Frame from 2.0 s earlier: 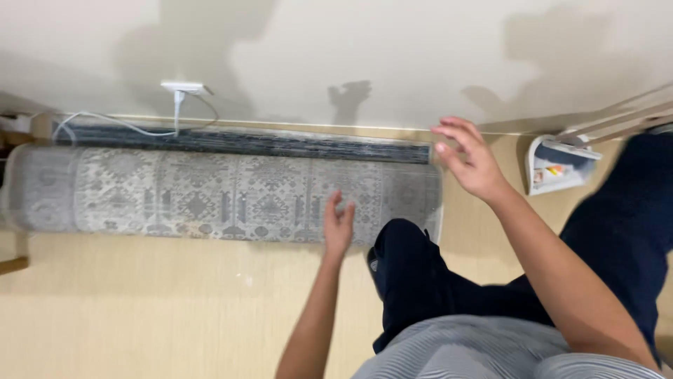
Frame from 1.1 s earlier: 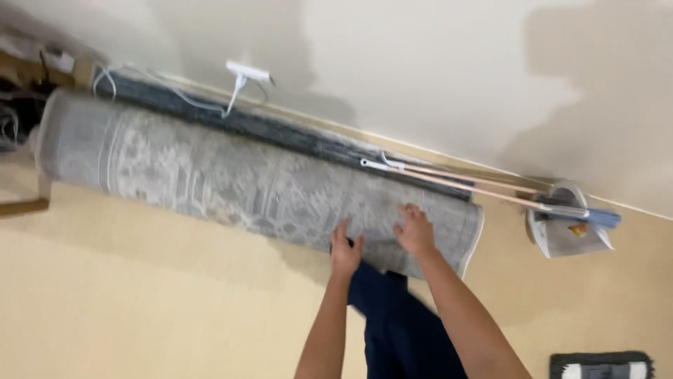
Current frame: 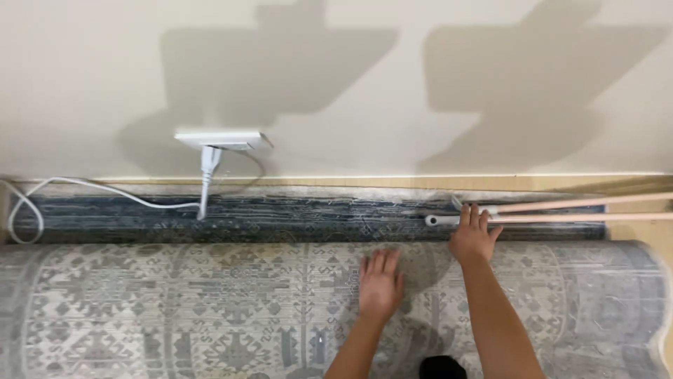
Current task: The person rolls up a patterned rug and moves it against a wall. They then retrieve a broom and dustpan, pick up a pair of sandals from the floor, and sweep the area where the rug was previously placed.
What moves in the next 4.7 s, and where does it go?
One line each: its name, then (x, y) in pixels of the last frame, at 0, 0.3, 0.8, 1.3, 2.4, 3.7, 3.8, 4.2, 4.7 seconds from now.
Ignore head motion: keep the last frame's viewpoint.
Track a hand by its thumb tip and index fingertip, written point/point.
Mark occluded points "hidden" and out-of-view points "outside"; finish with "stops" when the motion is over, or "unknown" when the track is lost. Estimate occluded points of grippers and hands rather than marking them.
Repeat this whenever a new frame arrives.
broom with peach handle and blue bristles: (573, 218) (562, 226) (576, 300) outside outside hidden hidden hidden hidden
white long-handled dustpan: (578, 202) (568, 209) outside outside outside hidden hidden hidden outside
left hand: (402, 271)/(397, 247) (408, 270)/(404, 251) (382, 284)/(375, 272) (391, 354)/(388, 355) outside/(362, 364) outside outside outside outside
right hand: (455, 233)/(467, 205) (438, 234)/(456, 201) (406, 307)/(402, 272) (419, 375)/(416, 357) outside outside outside outside outside

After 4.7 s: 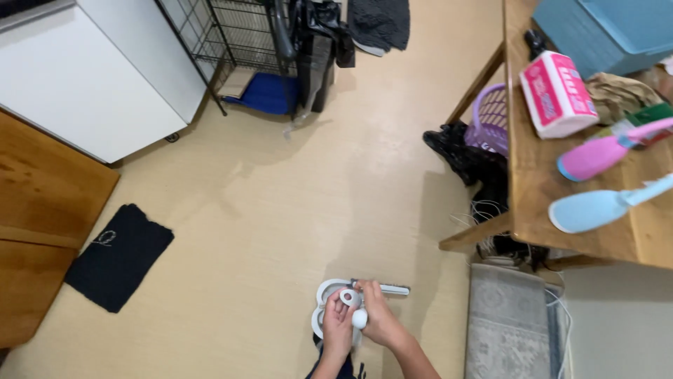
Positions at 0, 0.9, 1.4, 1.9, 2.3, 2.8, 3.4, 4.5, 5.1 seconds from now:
broom with peach handle and blue bristles: (373, 293) (309, 170) (274, 127) (225, 102) (217, 101) (210, 96) (194, 83) (207, 83) (192, 73)
white long-handled dustpan: (332, 305) (278, 217) (261, 182) (227, 169) (225, 148) (225, 141) (219, 136) (213, 140) (213, 140)
left hand: (353, 306)/(345, 288) (259, 209)/(259, 215) (210, 157)/(211, 160) (169, 112)/(175, 117) (162, 88)/(165, 90) (164, 72)/(164, 74) (164, 77)/(157, 76) (173, 53)/(158, 50) (209, 47)/(196, 43)
right hand: (353, 315)/(355, 286) (333, 172)/(322, 169) (279, 111)/(272, 117) (224, 78)/(218, 83) (207, 74)/(207, 73) (185, 59)/(193, 60) (171, 51)/(180, 51) (174, 51)/(183, 38) (231, 60)/(235, 65)

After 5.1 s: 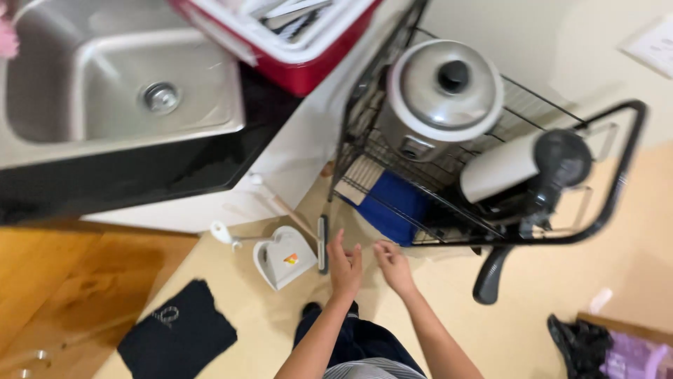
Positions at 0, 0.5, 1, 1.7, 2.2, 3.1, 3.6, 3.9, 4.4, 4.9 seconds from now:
black clothes hanger: (505, 251) (505, 251) (517, 241) (533, 238) (622, 253) (442, 297) (387, 265) (394, 231) (405, 194) (439, 220)
left hand: (357, 246)/(340, 229) (395, 266)/(386, 245) (465, 264)/(454, 244) (527, 237)/(522, 229) (511, 263)/(504, 235) (432, 332)/(423, 325) (397, 298)/(388, 295) (398, 277)/(385, 268) (398, 273)/(394, 268) (396, 268)/(387, 260)
right hand: (376, 249)/(375, 245) (447, 275)/(447, 271) (490, 264)/(519, 251) (485, 238)/(511, 227) (552, 262)/(581, 257) (444, 332)/(439, 319) (409, 326)/(410, 325) (403, 289)/(403, 282) (405, 231)/(407, 229) (395, 244)/(405, 233)

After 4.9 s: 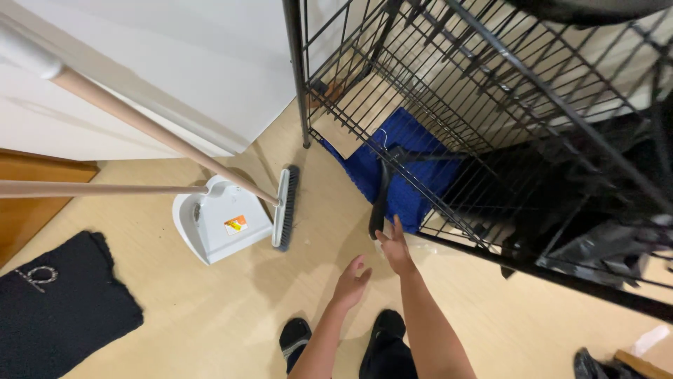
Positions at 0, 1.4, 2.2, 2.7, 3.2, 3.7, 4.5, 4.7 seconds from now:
trash bin with black bag: (578, 221) (578, 221) (545, 195) (574, 283) outside outside outside outside
left hand: (371, 271)/(361, 256) (565, 291)/(552, 258) (519, 268)/(500, 255) (547, 333)/(515, 289) outside outside outside outside
right hand: (379, 232)/(399, 217) (591, 300)/(570, 294) (514, 259)/(507, 260) (515, 338)/(513, 332) outside outside outside outside

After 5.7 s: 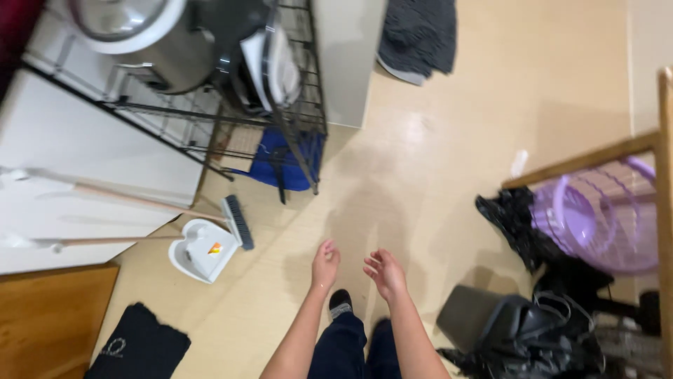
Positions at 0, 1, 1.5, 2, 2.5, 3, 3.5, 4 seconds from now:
black wire rack holding appliances: (221, 100) (221, 100) (247, 96) (241, 101) (266, 124) (295, 151) (303, 165) (312, 219)
left hand: (338, 249)/(330, 239) (185, 172)/(180, 174) (118, 121)/(97, 116) (86, 108)/(89, 109) (116, 133)/(114, 130) (229, 180)/(204, 173) (255, 220)/(228, 198) (259, 281)/(234, 254)
right hand: (382, 250)/(377, 250) (303, 141)/(298, 150) (307, 138)/(298, 141) (299, 144)/(295, 144) (315, 183)/(312, 179) (316, 222)/(314, 225) (310, 253)/(305, 257) (308, 315)/(302, 323)

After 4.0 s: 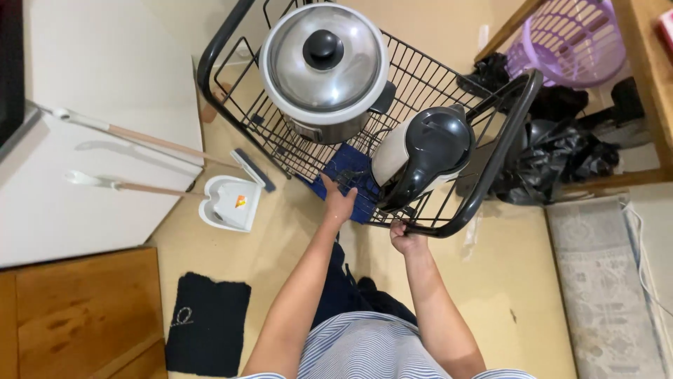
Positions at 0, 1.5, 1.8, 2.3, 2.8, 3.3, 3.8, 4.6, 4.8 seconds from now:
broom with peach handle and blue bristles: (173, 148) (173, 148) (173, 148) (173, 148) (173, 148) (182, 152) (203, 172) (212, 224) (207, 234)
black wire rack holding appliances: (368, 132) (440, 223) (455, 222) stops
left hand: (355, 190)/(320, 172) (382, 311)/(367, 293) (347, 298)/(334, 284) (251, 248)/(243, 236) (175, 161)/(153, 164) (151, 137)/(158, 145) (198, 209)/(194, 197) (212, 226)/(214, 224) (206, 250)/(205, 241)
right hand: (411, 210)/(410, 217) (430, 339)/(417, 334) (371, 327)/(363, 328) (297, 266)/(291, 268) (270, 206)/(266, 205) (267, 185)/(265, 189) (239, 179)/(237, 192) (185, 270)/(188, 265) (224, 216)/(224, 217)

